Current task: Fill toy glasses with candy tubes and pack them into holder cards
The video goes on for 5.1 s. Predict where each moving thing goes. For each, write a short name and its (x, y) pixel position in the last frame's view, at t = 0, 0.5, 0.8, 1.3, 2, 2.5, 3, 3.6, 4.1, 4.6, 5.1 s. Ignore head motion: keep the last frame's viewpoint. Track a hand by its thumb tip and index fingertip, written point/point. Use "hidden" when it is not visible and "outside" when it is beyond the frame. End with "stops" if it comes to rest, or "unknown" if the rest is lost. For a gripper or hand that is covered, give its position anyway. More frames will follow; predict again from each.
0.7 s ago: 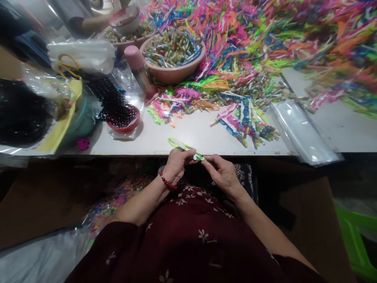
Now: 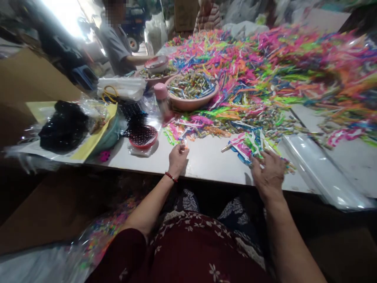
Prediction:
blue toy glasses: (184, 134) (180, 126) (182, 127) (183, 144) (207, 161) (210, 168) (207, 162) (193, 184) (199, 195) (198, 198) (197, 200)
small candy tube: hidden hidden (201, 141) (211, 157) (218, 157) (219, 162) (222, 165) (207, 149) (217, 179) (219, 187) (220, 191)
left hand: (188, 149)/(187, 148) (184, 132)/(181, 132) (186, 135)/(184, 132) (186, 143)/(186, 146) (206, 171)/(207, 167) (205, 178)/(204, 178) (199, 166)/(198, 161) (200, 184)/(199, 173) (213, 187)/(214, 185) (213, 192)/(213, 191) (215, 195)/(215, 196)
right hand: (251, 157)/(255, 152) (196, 133)/(196, 134) (200, 141)/(200, 142) (209, 158)/(208, 156) (211, 161)/(212, 158) (213, 163)/(217, 167) (223, 159)/(223, 163) (205, 148)/(204, 150) (219, 182)/(215, 176) (220, 189)/(216, 185) (222, 191)/(217, 188)

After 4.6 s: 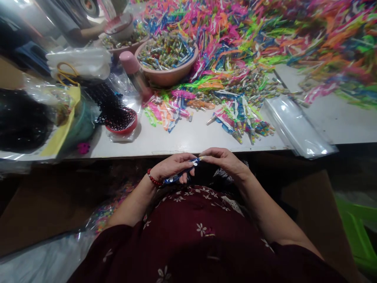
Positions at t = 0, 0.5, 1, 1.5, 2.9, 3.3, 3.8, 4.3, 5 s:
blue toy glasses: (182, 171) (182, 173) (184, 175) (231, 129) hidden hidden hidden hidden hidden
blue toy glasses: (175, 119) (175, 119) (175, 119) (172, 120) (177, 137) (177, 138) (178, 140) (178, 139) (251, 106)
small candy tube: (202, 158) (203, 161) (205, 165) (243, 134) hidden hidden hidden hidden hidden
left hand: (196, 163)/(198, 162) (199, 166)/(200, 167) (199, 170)/(201, 170) (178, 129)/(179, 134) (190, 135)/(185, 134) (192, 137)/(187, 137) (193, 139)/(189, 139) (196, 141)/(191, 140) (179, 113)/(182, 109)
right hand: (203, 159)/(200, 157) (205, 161)/(202, 159) (204, 165)/(201, 164) (241, 129)/(237, 128) (194, 147)/(195, 144) (198, 146)/(199, 145) (199, 148)/(200, 146) (197, 150)/(198, 150) (190, 121)/(187, 119)

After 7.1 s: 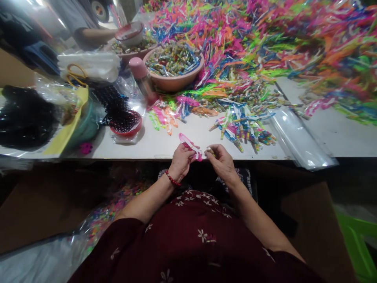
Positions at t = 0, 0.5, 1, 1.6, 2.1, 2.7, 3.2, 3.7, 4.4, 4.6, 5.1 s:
small candy tube: (209, 149) (210, 151) (207, 155) (205, 158) (207, 156) (206, 157) (205, 159) (206, 164) stops
left hand: (197, 151)/(192, 145) (198, 153)/(194, 146) (200, 157)/(196, 148) (199, 158)/(196, 149) (198, 158)/(195, 149) (198, 159)/(196, 149) (200, 156)/(198, 148) (197, 148)/(191, 146) (196, 147)/(192, 145) (196, 146)/(193, 146) (199, 144)/(197, 146)
right hand: (205, 152)/(207, 149) (205, 154)/(207, 152) (203, 157)/(204, 155) (201, 160)/(201, 157) (204, 159)/(205, 157) (202, 161)/(203, 158) (201, 161)/(202, 159) (205, 166)/(204, 163) (202, 165)/(199, 165) (202, 165)/(199, 166) (203, 163)/(200, 160)

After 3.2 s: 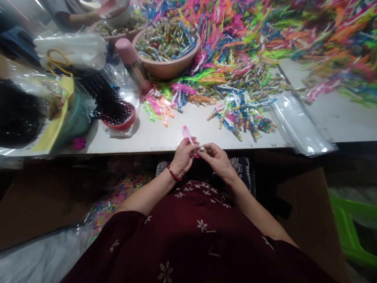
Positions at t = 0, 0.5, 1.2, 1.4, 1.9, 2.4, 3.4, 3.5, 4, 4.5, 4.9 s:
pink toy glasses: (190, 141) (186, 141) (185, 140) (185, 140) (188, 138) (222, 111) (250, 105) stops
orange toy glasses: (164, 115) (164, 115) (164, 115) (164, 115) (164, 115) (164, 115) (166, 122) (171, 126) (180, 136) (178, 139) (178, 139)
small candy tube: (203, 149) (204, 154) (201, 154) (201, 154) (201, 153) (227, 129) hidden hidden hidden hidden hidden
small candy tube: hidden hidden hidden hidden hidden hidden (197, 123) (199, 132) (199, 147) (196, 151) (195, 153)
left hand: (197, 147)/(195, 139) (194, 139)/(188, 137) (193, 138)/(189, 136) (193, 137)/(190, 137) (196, 135)/(194, 136) (184, 124)/(184, 128) (166, 133)/(165, 130) (170, 137)/(169, 133) (179, 141)/(178, 140) (185, 135)/(174, 136) (190, 141)/(185, 141)
right hand: (198, 152)/(200, 149) (202, 157)/(202, 154) (200, 155)/(197, 156) (199, 156)/(197, 157) (201, 154)/(198, 150) (226, 129)/(222, 128) (191, 125)/(193, 124) (195, 133)/(197, 133) (196, 148)/(193, 142) (193, 154)/(191, 149) (193, 154)/(192, 150)

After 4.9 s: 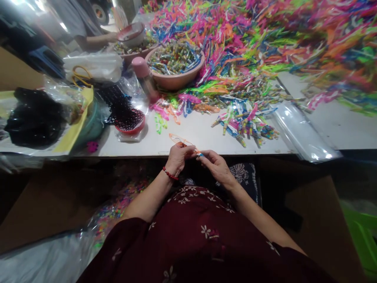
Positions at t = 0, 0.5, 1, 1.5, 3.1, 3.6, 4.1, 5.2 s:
orange toy glasses: (184, 144) (184, 145) (185, 145) (184, 144) hidden hidden hidden (228, 118)
orange toy glasses: (174, 115) (174, 115) (174, 115) (174, 115) hidden (171, 130) (171, 140) (177, 138)
small candy tube: hidden hidden hidden hidden hidden hidden (197, 105) (196, 144)

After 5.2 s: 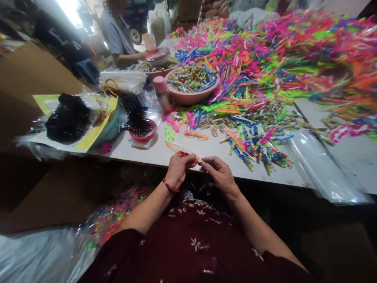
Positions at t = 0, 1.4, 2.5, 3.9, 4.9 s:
orange toy glasses: (183, 153) (188, 152) (238, 136) stops
orange toy glasses: (196, 134) (196, 134) (188, 141) (187, 160) (188, 161)
small candy tube: hidden hidden (215, 131) (209, 164) (206, 168)
left hand: (198, 154)/(193, 155) (201, 155)/(199, 157) (192, 136)/(190, 141) (199, 157)/(195, 158) (201, 159)/(198, 160)
right hand: (202, 163)/(201, 161) (203, 162)/(204, 165) (213, 134)/(211, 135) (209, 165)/(206, 166) (206, 169)/(204, 171)

